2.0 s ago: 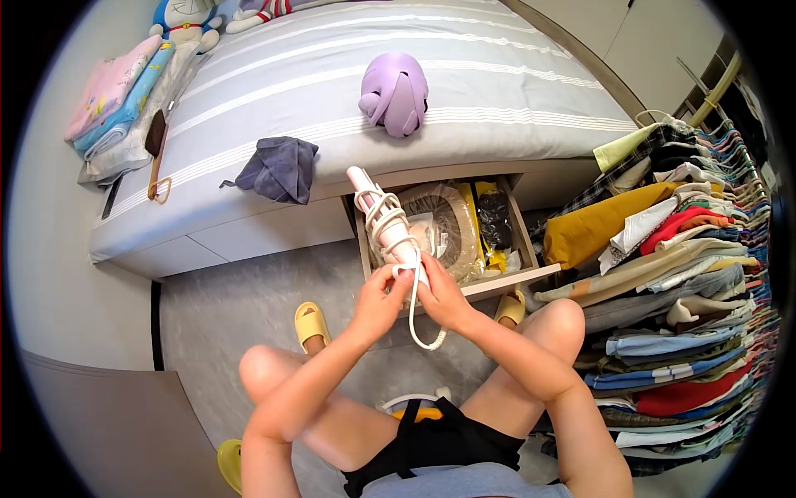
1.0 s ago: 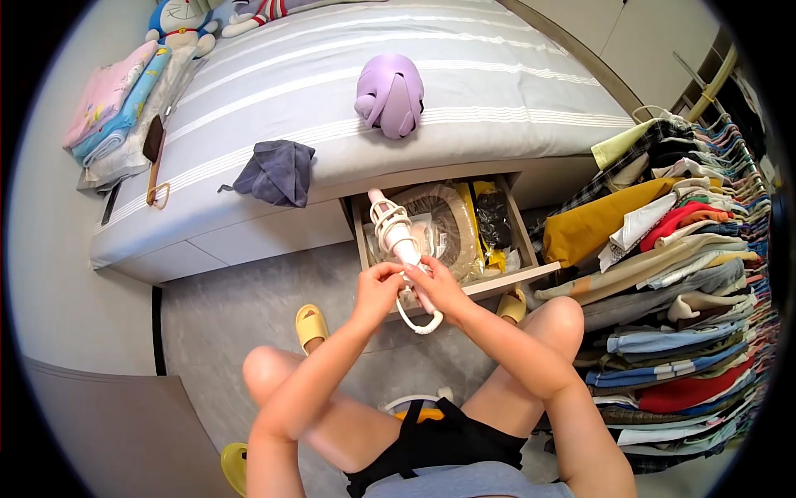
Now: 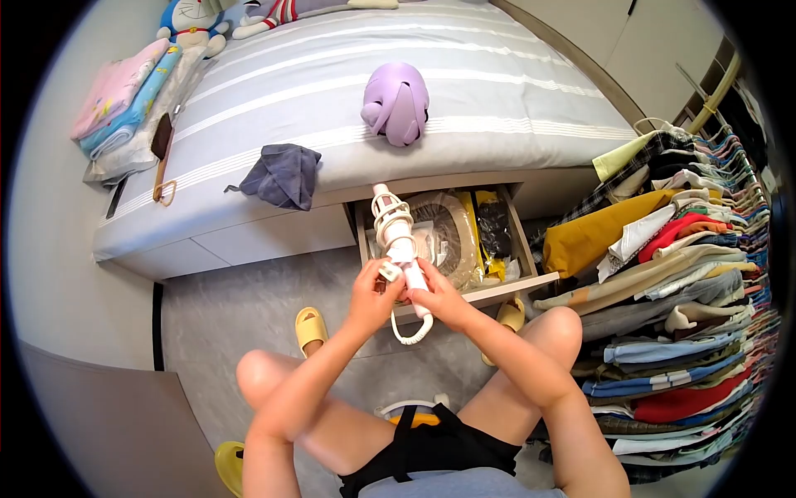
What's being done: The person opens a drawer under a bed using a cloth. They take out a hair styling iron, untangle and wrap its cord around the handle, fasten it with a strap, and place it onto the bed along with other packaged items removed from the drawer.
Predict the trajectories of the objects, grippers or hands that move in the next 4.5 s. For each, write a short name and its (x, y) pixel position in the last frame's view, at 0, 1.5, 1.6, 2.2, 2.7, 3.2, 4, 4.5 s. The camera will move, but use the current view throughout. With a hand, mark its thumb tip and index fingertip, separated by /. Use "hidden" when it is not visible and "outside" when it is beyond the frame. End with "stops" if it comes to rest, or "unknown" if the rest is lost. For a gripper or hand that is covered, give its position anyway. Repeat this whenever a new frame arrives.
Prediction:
pink hair styling iron with white cord: (399, 245) (336, 174) (330, 168) (351, 141) (352, 141) (350, 135) (350, 143) (353, 142)
left hand: (402, 277)/(395, 264) (358, 208)/(339, 192) (352, 194)/(332, 180) (357, 162)/(350, 150) (362, 167)/(346, 149) (355, 160)/(355, 155) (336, 154)/(342, 152) (332, 161)/(330, 167)
right hand: (409, 292)/(406, 261) (375, 224)/(372, 218) (380, 209)/(378, 198) (385, 153)/(382, 159) (401, 132)/(393, 136) (355, 141)/(348, 143) (365, 166)/(367, 164) (374, 160)/(371, 159)

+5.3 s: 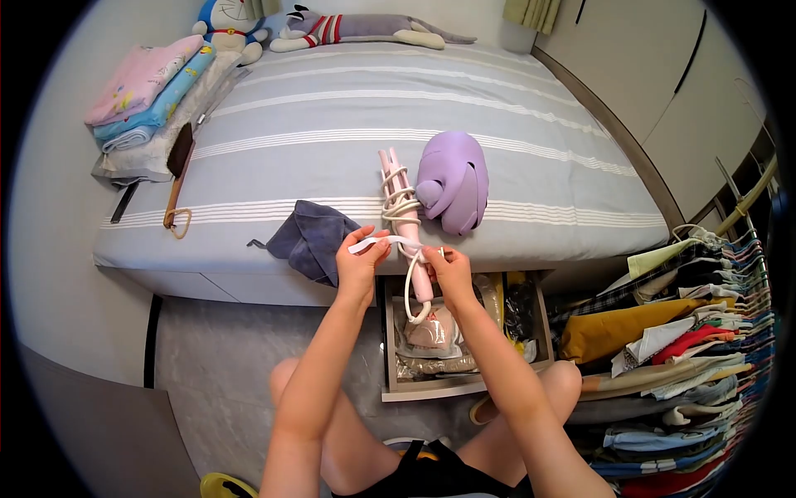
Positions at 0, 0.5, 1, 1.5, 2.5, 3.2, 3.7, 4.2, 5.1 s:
pink hair styling iron with white cord: (405, 224) (406, 225) (405, 222) (429, 224) (427, 262) (431, 259) (458, 257) (418, 299) (491, 266)
left hand: (384, 241)/(373, 228) (390, 238)/(386, 233) (384, 235)/(388, 239) (387, 244)/(389, 237) (468, 294)/(471, 274) (457, 293)/(453, 265) (455, 293)/(449, 293) (467, 316)/(472, 306) (465, 302)/(470, 297)
right hand: (427, 247)/(425, 255) (422, 257)/(418, 263) (417, 259)/(412, 271) (440, 281)/(432, 286) (481, 318)/(491, 302) (476, 311)/(499, 284) (466, 325)/(472, 300) (456, 352)/(456, 330) (493, 351)/(475, 325)

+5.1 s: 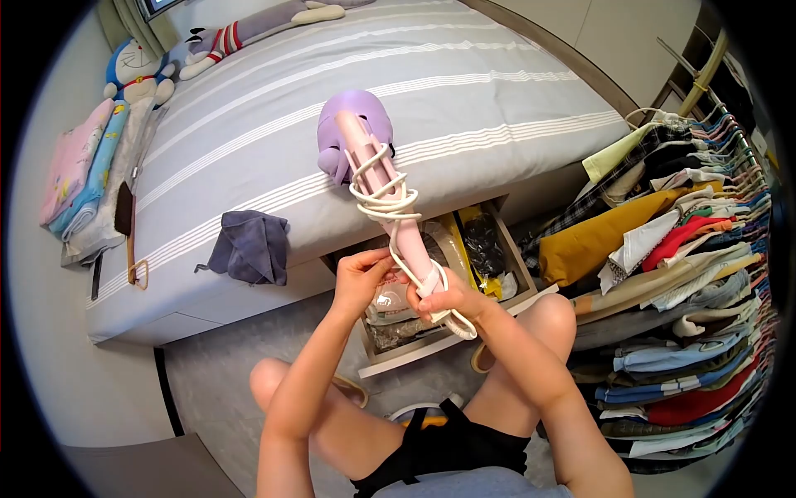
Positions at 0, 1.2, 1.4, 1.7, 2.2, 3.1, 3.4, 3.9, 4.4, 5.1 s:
pink hair styling iron with white cord: (394, 214) (378, 240) (369, 260) (356, 275) (346, 288) (352, 296) (352, 295) (352, 299) (361, 331) (373, 223)
left hand: (392, 258)/(398, 251) (398, 296)/(413, 287) (402, 304)/(410, 296) (411, 305)/(415, 298) (404, 310)/(408, 305) (407, 312)/(406, 306) (411, 312)/(411, 305) (412, 310)/(406, 285) (404, 323)/(406, 313) (377, 263)/(380, 245)
right hand: (422, 306)/(401, 281) (413, 289)/(415, 266) (414, 299)/(412, 274) (416, 307)/(416, 286) (410, 318)/(420, 294) (415, 316)/(419, 297) (418, 313)/(411, 289) (421, 312)/(413, 280) (419, 319)/(406, 294) (434, 265)/(411, 273)

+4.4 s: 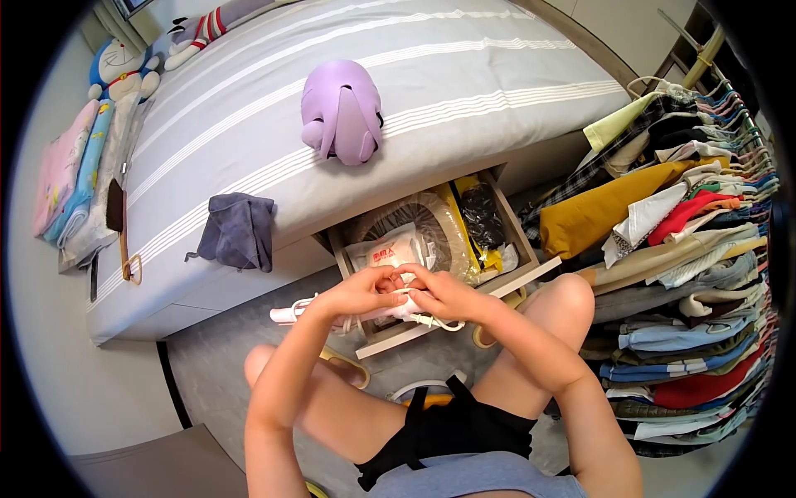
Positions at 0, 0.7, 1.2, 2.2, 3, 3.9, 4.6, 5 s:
pink hair styling iron with white cord: (354, 311) (362, 196) (336, 201) (248, 148) (259, 154) stops
peach item in clear packet with red lettering: (388, 254) (388, 254) (388, 254) (388, 254) (388, 254) (404, 268) (405, 213) (374, 147)
beige ring-shaped seat cover in plastic: (408, 234) (408, 234) (408, 234) (408, 234) (408, 234) (419, 251) (511, 225) (521, 104)
left hand: (400, 301)/(402, 290) (367, 239)/(371, 219) (357, 230)/(339, 209) (229, 207)/(235, 199) (370, 265)/(375, 258) (401, 279)/(378, 280) (378, 238)/(368, 213) (354, 183)/(337, 168)
right hand: (414, 296)/(400, 270) (428, 238)/(404, 248) (373, 283)/(374, 234) (266, 176)/(278, 165) (420, 283)/(418, 274) (453, 259)/(463, 247) (572, 242)/(568, 230) (548, 158)/(539, 151)

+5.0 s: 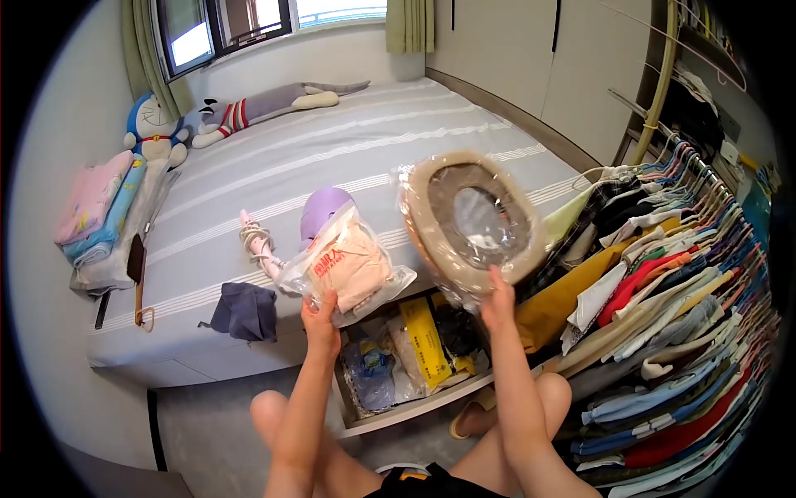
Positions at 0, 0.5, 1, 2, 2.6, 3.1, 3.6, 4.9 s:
peach item in clear packet with red lettering: (347, 266) (400, 206) (401, 204) (401, 204) (401, 204) (401, 204) (401, 204) hidden
beige ring-shaped seat cover in plastic: (470, 224) (417, 215) stops
black item in clear plastic packet: (456, 330) (456, 330) (452, 323) (366, 358) (344, 399) (234, 288) (261, 242) (271, 240)
yellow and cream plastic bag: (425, 340) (425, 340) (425, 340) (399, 343) (349, 356) (239, 219) (267, 224) (263, 217)
bundle of clear zip bags with beige items: (400, 355) (400, 355) (400, 355) (400, 355) (423, 341) (422, 344) (419, 345) (365, 205)
left hand: (332, 291)/(322, 279) (399, 212)/(392, 209) (380, 368)/(376, 365) (378, 359)/(378, 358) (336, 392)/(338, 380) (228, 277)/(219, 272) (264, 249)/(246, 244) (279, 269)/(264, 246)
right hand: (493, 268)/(488, 263) (449, 260)/(444, 273) (446, 344)/(469, 325) (411, 362)/(405, 358) (410, 354)/(430, 347) (414, 354)/(423, 350) (411, 362)/(419, 354) (359, 210)/(370, 218)

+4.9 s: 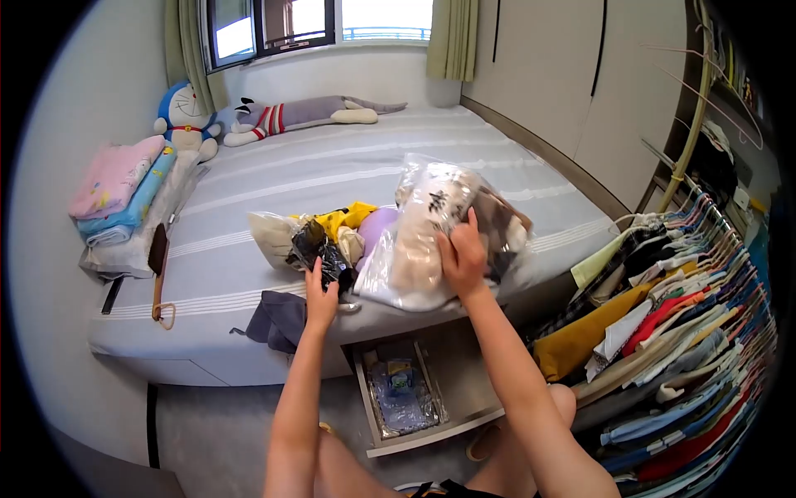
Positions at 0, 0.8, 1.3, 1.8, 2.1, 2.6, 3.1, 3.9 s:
stack of clear packets with blue and gray items: (400, 392) (400, 392) (400, 392) (398, 388) (399, 388) (398, 386) (414, 384) (216, 305)
left hand: (333, 284)/(318, 258) (325, 254)/(321, 234) (324, 287)/(318, 269) (325, 324)/(326, 303) (345, 329)/(356, 313) (388, 378)/(391, 371) (399, 386)/(381, 365) (203, 318)/(194, 314)
right hand: (441, 237)/(450, 245) (429, 213)/(433, 201) (426, 346)/(419, 339) (397, 384)/(408, 382) (407, 387)/(418, 377) (403, 387)/(407, 385) (428, 387)/(422, 371) (275, 316)/(283, 289)

